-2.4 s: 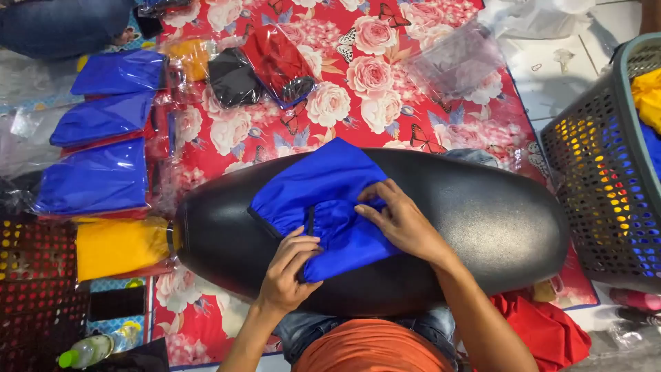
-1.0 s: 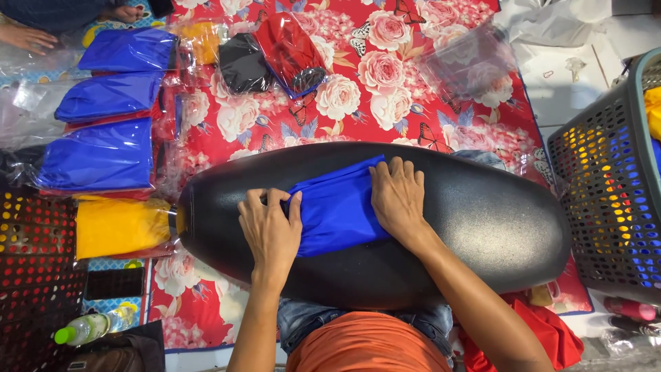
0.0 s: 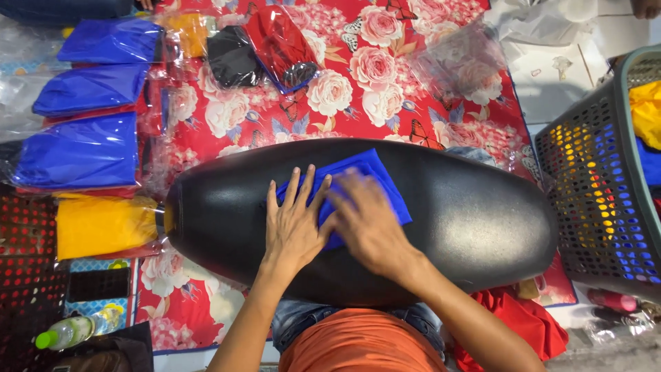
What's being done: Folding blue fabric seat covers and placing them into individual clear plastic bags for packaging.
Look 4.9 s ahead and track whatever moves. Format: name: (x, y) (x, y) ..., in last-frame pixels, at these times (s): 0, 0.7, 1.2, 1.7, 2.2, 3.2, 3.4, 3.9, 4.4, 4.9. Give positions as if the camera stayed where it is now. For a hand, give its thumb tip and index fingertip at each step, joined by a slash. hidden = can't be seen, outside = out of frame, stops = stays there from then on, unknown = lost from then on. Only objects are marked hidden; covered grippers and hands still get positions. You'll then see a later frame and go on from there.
blue fabric seat cover: (339, 196) (330, 207) (323, 208) (335, 203) (340, 199) (330, 209) stops
left hand: (341, 214)/(330, 179) (334, 209)/(315, 174) (307, 214)/(281, 182) (351, 204)/(330, 170) (341, 215)/(330, 179) (301, 208)/(289, 182) (292, 206)/(279, 188) (297, 214)/(272, 202) (296, 211)/(282, 197) (292, 208)/(284, 187)
right hand: (331, 218)/(327, 190) (337, 199)/(341, 160) (335, 200)/(340, 160) (338, 200)/(342, 160) (303, 223)/(301, 177) (340, 198)/(336, 162) (341, 197)/(338, 161) (346, 197)/(338, 155) stops

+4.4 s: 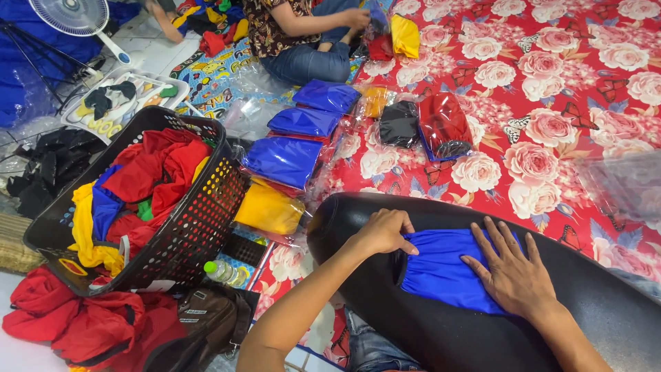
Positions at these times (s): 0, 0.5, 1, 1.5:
blue fabric seat cover: (454, 270) (452, 269) (459, 267) (496, 226)
left hand: (419, 254)/(410, 238) (419, 248)/(416, 230) (424, 247)/(425, 232) (555, 319)/(538, 314)
right hand: (468, 265)/(474, 223) (468, 266)/(474, 223) (470, 259)/(480, 231) (563, 314)/(526, 297)

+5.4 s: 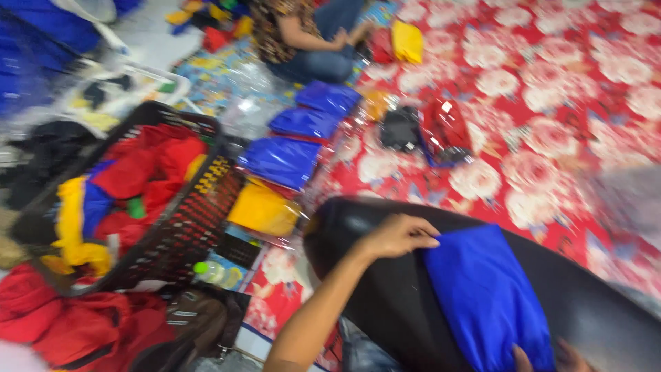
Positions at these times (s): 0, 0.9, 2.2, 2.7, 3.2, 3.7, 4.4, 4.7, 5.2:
blue fabric seat cover: (490, 298) (489, 294) (484, 313) (486, 317) (483, 315) (483, 315) (476, 310) stops
left hand: (437, 245)/(439, 237) (433, 239)/(440, 238) (432, 252)/(434, 249) (437, 248)/(439, 249) (436, 251)/(436, 249) (433, 252)/(428, 260) (417, 260)/(419, 255) stops
right hand: (516, 346)/(566, 342) (443, 344)/(477, 301) (457, 241)/(454, 242) (443, 236)/(442, 243) (433, 248)/(425, 243) (429, 249)/(423, 244) stops

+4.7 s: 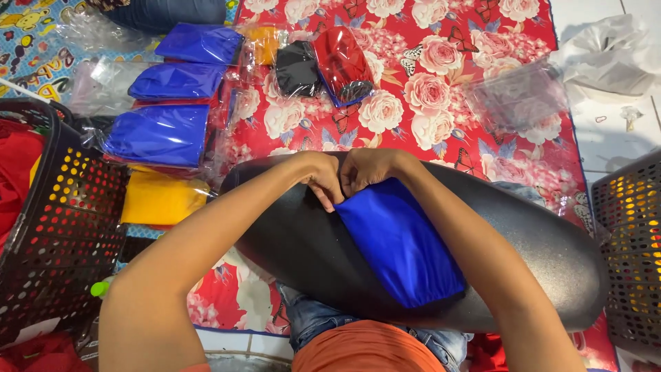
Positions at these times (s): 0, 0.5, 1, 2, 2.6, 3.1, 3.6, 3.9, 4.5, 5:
blue fabric seat cover: (401, 242) (399, 243) (399, 243) (413, 248) (404, 230) (404, 237) (411, 239) (413, 239) (407, 239) (406, 237)
left hand: (337, 210)/(339, 200) (337, 209)/(339, 202) (337, 203)/(341, 199) (385, 207)/(386, 193) (414, 256)/(428, 226) (346, 210)/(343, 204) (348, 205)/(350, 202) (359, 204)/(356, 207) (354, 218)/(348, 207) (353, 207)/(349, 204)
right hand: (352, 198)/(345, 195) (352, 198)/(345, 194) (355, 198)/(349, 195) (385, 182)/(387, 178) (411, 289)/(424, 263) (388, 309)/(406, 263) (405, 303)/(414, 270) (404, 303)/(409, 269) (410, 299)/(413, 272) (410, 297)/(413, 274)

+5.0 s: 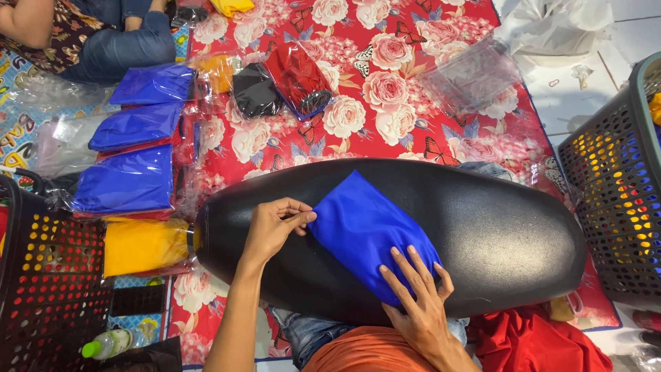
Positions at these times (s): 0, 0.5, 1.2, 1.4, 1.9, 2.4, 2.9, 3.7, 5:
left hand: (316, 215)/(313, 213) (313, 214)/(309, 211) (315, 211)/(308, 203) (312, 209)/(307, 202) (344, 214)/(346, 195) (375, 238)/(389, 209) (374, 233)/(387, 205) (367, 226)/(375, 191) (326, 201)/(323, 185)
right hand: (388, 292)/(382, 270) (384, 290)/(378, 265) (376, 286)/(373, 263) (374, 289)/(371, 261) (368, 294)/(366, 258) (369, 276)/(376, 246) (367, 273)/(379, 226) (344, 267)/(359, 216) (371, 287)/(390, 235)

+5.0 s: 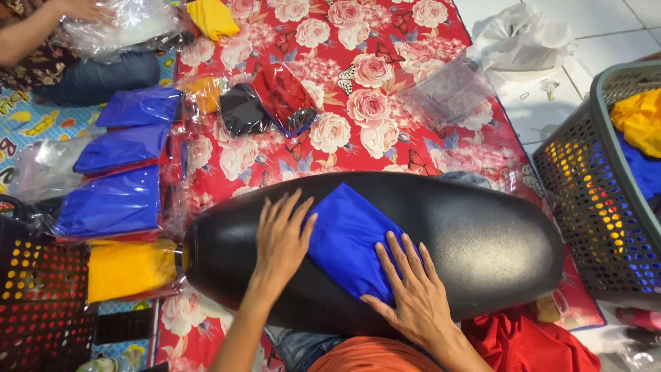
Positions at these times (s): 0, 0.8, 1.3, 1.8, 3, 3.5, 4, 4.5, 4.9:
blue fabric seat cover: (355, 242) (350, 239) (347, 238) (354, 242) (363, 256) stops
clear plastic bag: hidden hidden hidden hidden (442, 91) (441, 89) (424, 111) (315, 201) (264, 240)
left hand: (314, 214)/(311, 198) (354, 302)/(362, 295) (381, 281)/(378, 270) (387, 297)/(367, 318) (264, 256)/(274, 289) (269, 258)/(265, 264) (263, 246)/(262, 256) (260, 256)/(254, 190) (222, 250)/(229, 219)
right hand: (361, 297)/(377, 244) (383, 273)/(377, 241) (382, 269)/(383, 237) (430, 182)/(432, 174) (437, 126)/(433, 129) (464, 99)/(456, 97) (439, 90)/(438, 86) (272, 232)/(277, 220) (281, 273)/(280, 225)

